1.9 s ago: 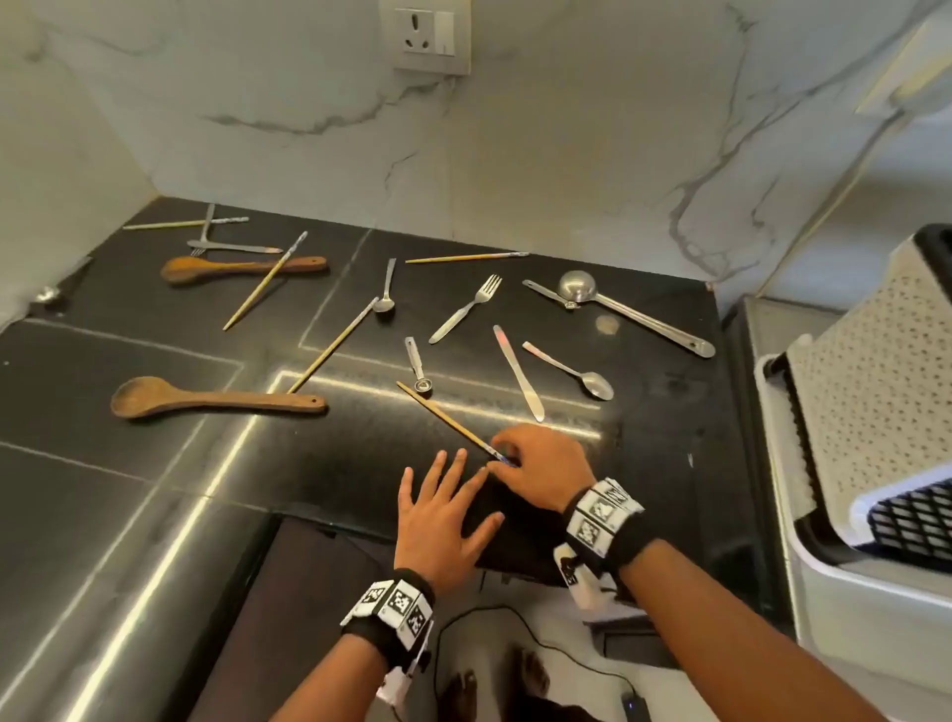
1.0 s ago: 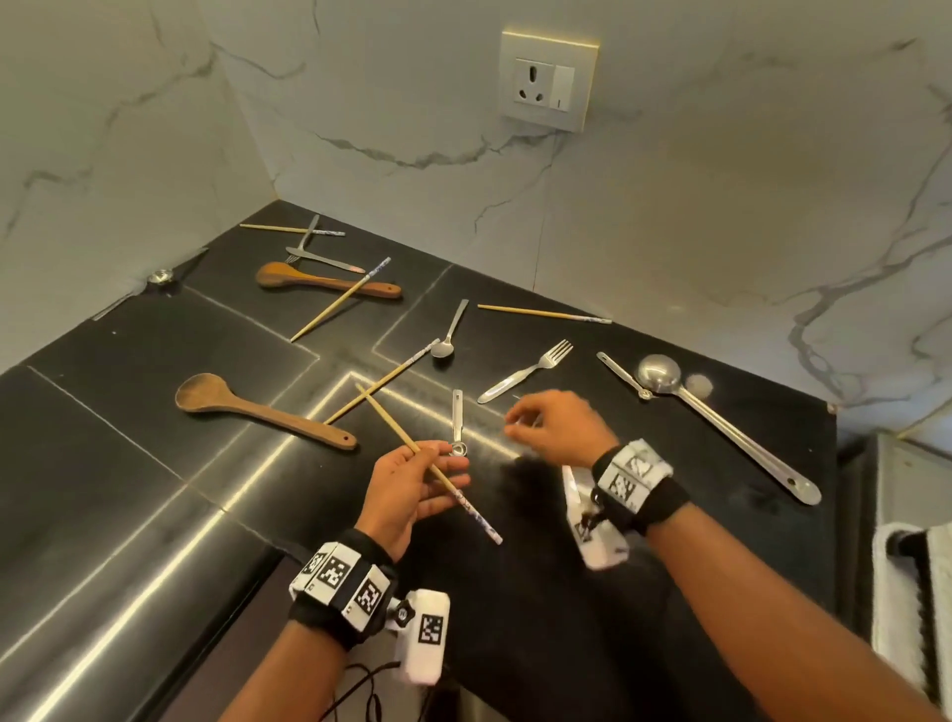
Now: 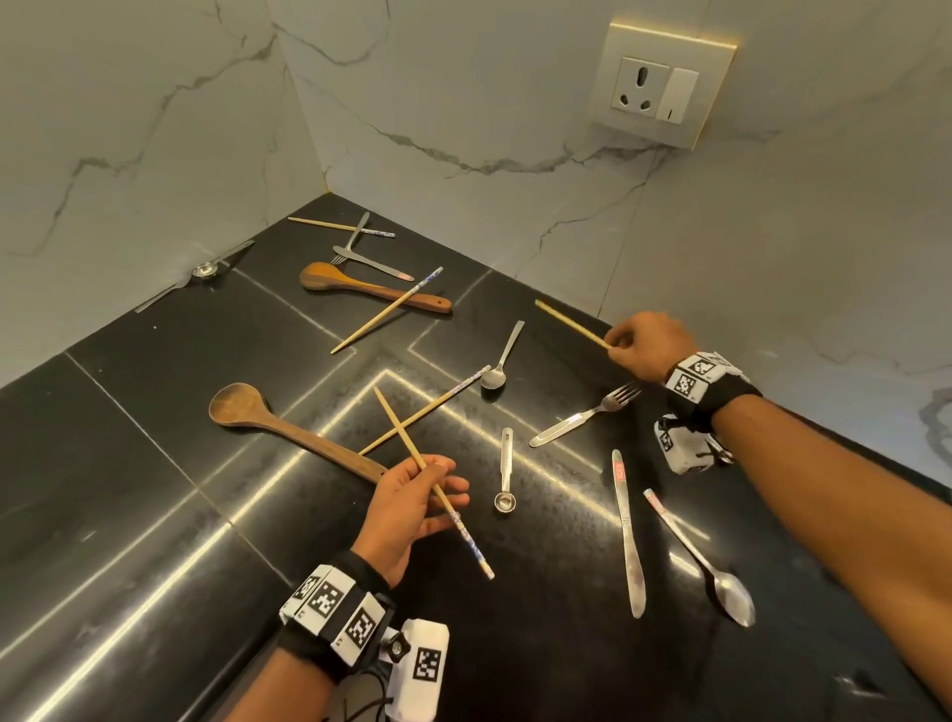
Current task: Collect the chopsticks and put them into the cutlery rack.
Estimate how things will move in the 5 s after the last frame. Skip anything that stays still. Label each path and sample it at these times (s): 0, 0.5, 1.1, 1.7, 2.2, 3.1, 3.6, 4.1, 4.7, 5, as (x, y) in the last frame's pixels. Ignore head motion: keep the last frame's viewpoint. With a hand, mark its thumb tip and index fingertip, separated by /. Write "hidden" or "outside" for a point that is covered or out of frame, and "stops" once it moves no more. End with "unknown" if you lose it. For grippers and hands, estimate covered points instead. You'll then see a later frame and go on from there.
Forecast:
wooden chopstick with blue patterned end: (434, 482) (363, 489) (253, 561) (304, 533) (323, 486) (267, 428) (273, 395) (265, 364) (288, 344) (290, 349)
wooden chopstick with blue patterned end: (588, 333) (371, 488) hidden hidden hidden hidden hidden hidden hidden hidden
wooden chopstick with blue patterned end: (425, 409) (425, 409) (402, 417) (288, 484) hidden hidden hidden hidden hidden hidden
wooden chopstick with blue patterned end: (387, 311) (387, 311) (387, 311) (387, 311) (387, 311) (310, 284) (243, 388) hidden hidden hidden
wooden chopstick with blue patterned end: (341, 226) (341, 226) (341, 226) (341, 226) (341, 226) (341, 226) (341, 226) (341, 226) (340, 226) (378, 248)
left hand: (440, 462)/(452, 463) (398, 482)/(417, 477) (269, 524)/(273, 521) (311, 497)/(332, 491) (305, 465)/(327, 456) (262, 404)/(273, 405) (273, 379)/(287, 374) (257, 347)/(269, 344) (281, 326)/(293, 323) (283, 331)/(294, 329)
right hand: (606, 349)/(602, 344) (405, 539)/(390, 524) (423, 403)/(420, 403) (319, 497)/(313, 491) (363, 380)/(353, 377) (340, 292)/(340, 292) (280, 369)/(275, 363) (401, 256)/(394, 238) (389, 252)/(399, 256) (417, 267)/(431, 263)

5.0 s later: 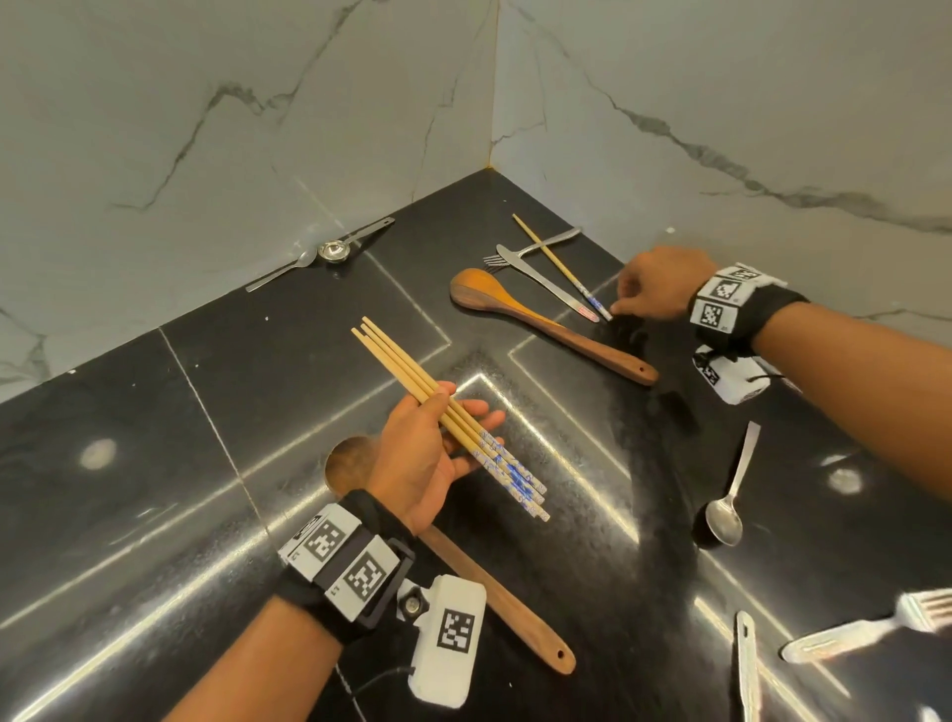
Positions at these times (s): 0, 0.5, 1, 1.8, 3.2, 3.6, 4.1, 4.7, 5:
wooden chopstick with blue patterned end: (451, 420) (452, 415) (515, 494) (618, 696) hidden hidden hidden hidden hidden
wooden chopstick with blue patterned end: (561, 266) (578, 266) (557, 449) (607, 631) hidden hidden hidden hidden hidden
left hand: (446, 391)/(461, 390) (450, 387)/(461, 384) (521, 441)/(525, 450) (690, 721)/(678, 667) unknown
right hand: (611, 306)/(630, 304) (607, 291)/(624, 295) (614, 516)/(609, 521) outside unknown

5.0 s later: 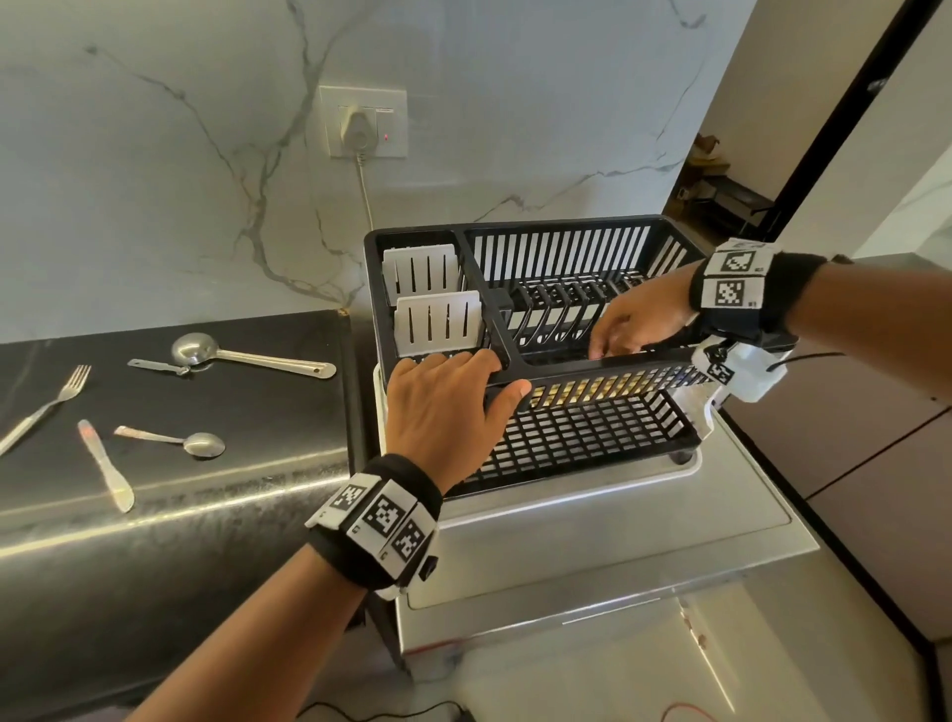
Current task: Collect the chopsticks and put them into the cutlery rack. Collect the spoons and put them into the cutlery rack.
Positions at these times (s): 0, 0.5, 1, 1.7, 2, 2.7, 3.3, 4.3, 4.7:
steel spoon with pink-marked handle: (173, 441) (173, 441) (163, 441) (126, 453) outside outside outside outside outside
left hand: (524, 381)/(495, 378) (280, 449)/(270, 426) (34, 624)/(11, 570) outside outside outside outside outside outside
right hand: (615, 347)/(589, 360) (363, 355)/(365, 339) (149, 479)/(151, 442) (75, 444)/(65, 437) outside outside outside outside outside

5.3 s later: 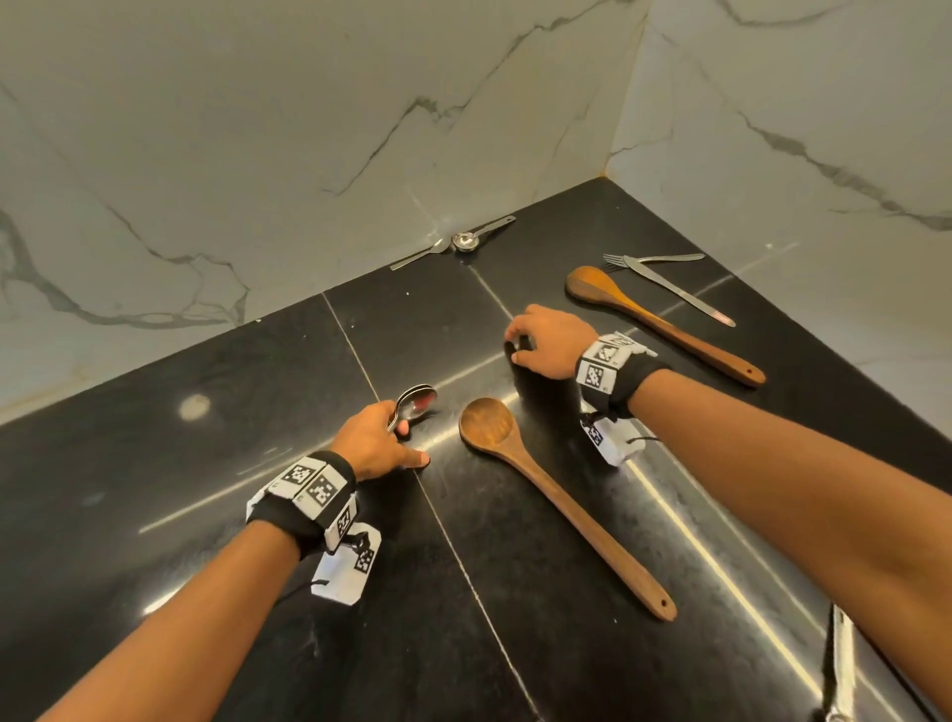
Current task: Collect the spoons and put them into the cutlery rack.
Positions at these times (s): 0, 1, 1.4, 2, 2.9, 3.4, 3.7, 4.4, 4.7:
steel spoon with pink-marked handle: (409, 408) (411, 409) (413, 409) (430, 390) outside hidden hidden hidden hidden
steel teaspoon: (422, 253) (447, 312) (468, 307) (582, 368) hidden hidden hidden hidden hidden
left hand: (428, 458)/(405, 435) (432, 454)/(407, 435) (431, 456)/(406, 436) (444, 405)/(438, 419) outside outside unknown
right hand: (516, 357)/(510, 341) (458, 303)/(450, 292) (488, 308)/(487, 303) (607, 348)/(605, 326) outside unknown

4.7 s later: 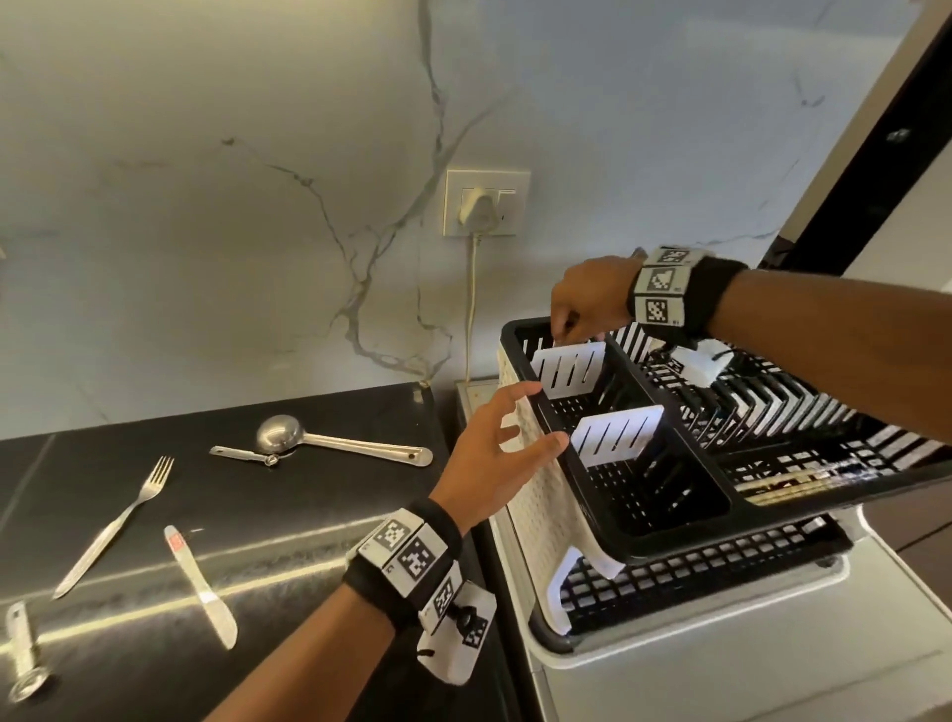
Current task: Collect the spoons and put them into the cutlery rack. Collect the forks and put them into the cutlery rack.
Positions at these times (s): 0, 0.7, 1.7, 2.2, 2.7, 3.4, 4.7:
steel fork with wide handle: (116, 525) (116, 525) (116, 525) (116, 525) (30, 542) outside outside
left hand: (562, 434)/(545, 384) (564, 433)/(546, 384) outside/(130, 679) outside outside outside outside
right hand: (563, 344)/(567, 349) (558, 355)/(549, 354) (200, 512)/(193, 497) (144, 544)/(105, 532) (67, 529)/(70, 525) outside outside

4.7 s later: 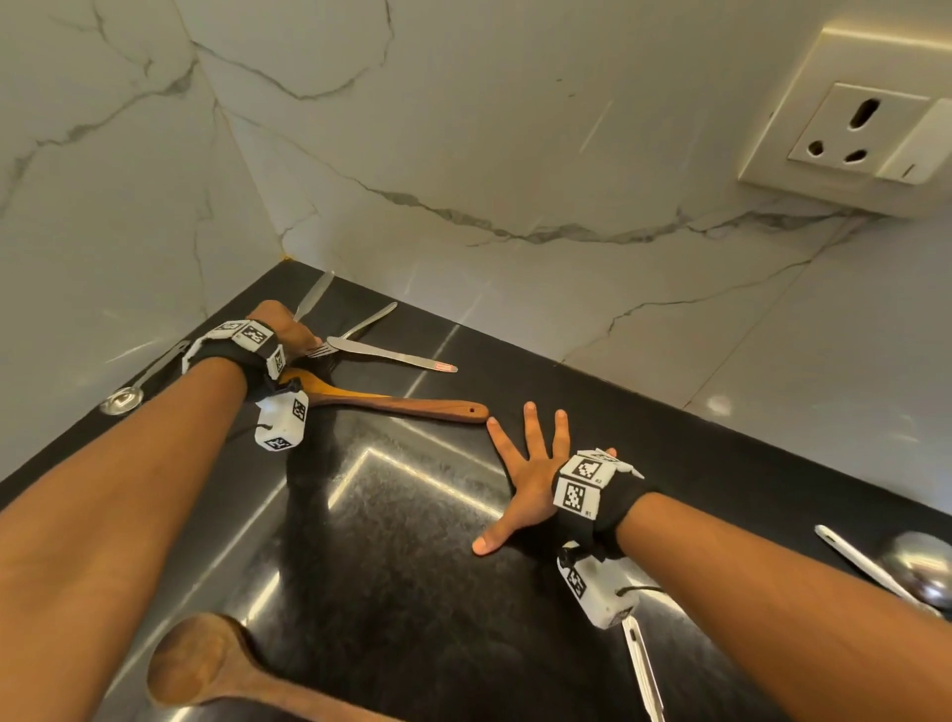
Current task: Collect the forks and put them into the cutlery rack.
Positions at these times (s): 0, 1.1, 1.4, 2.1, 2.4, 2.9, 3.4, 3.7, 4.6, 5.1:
steel fork with wide handle: (311, 299) (308, 296) (275, 346) (630, 697) outside outside hidden hidden hidden hidden
slim steel fork: (354, 329) (348, 330) (342, 422) outside outside hidden hidden hidden hidden hidden
left hand: (319, 349)/(297, 345) (314, 347)/(293, 348) (289, 412)/(279, 420) outside outside outside unknown
right hand: (482, 554)/(491, 428) (480, 555)/(487, 425) (478, 558)/(484, 423) outside outside outside unknown

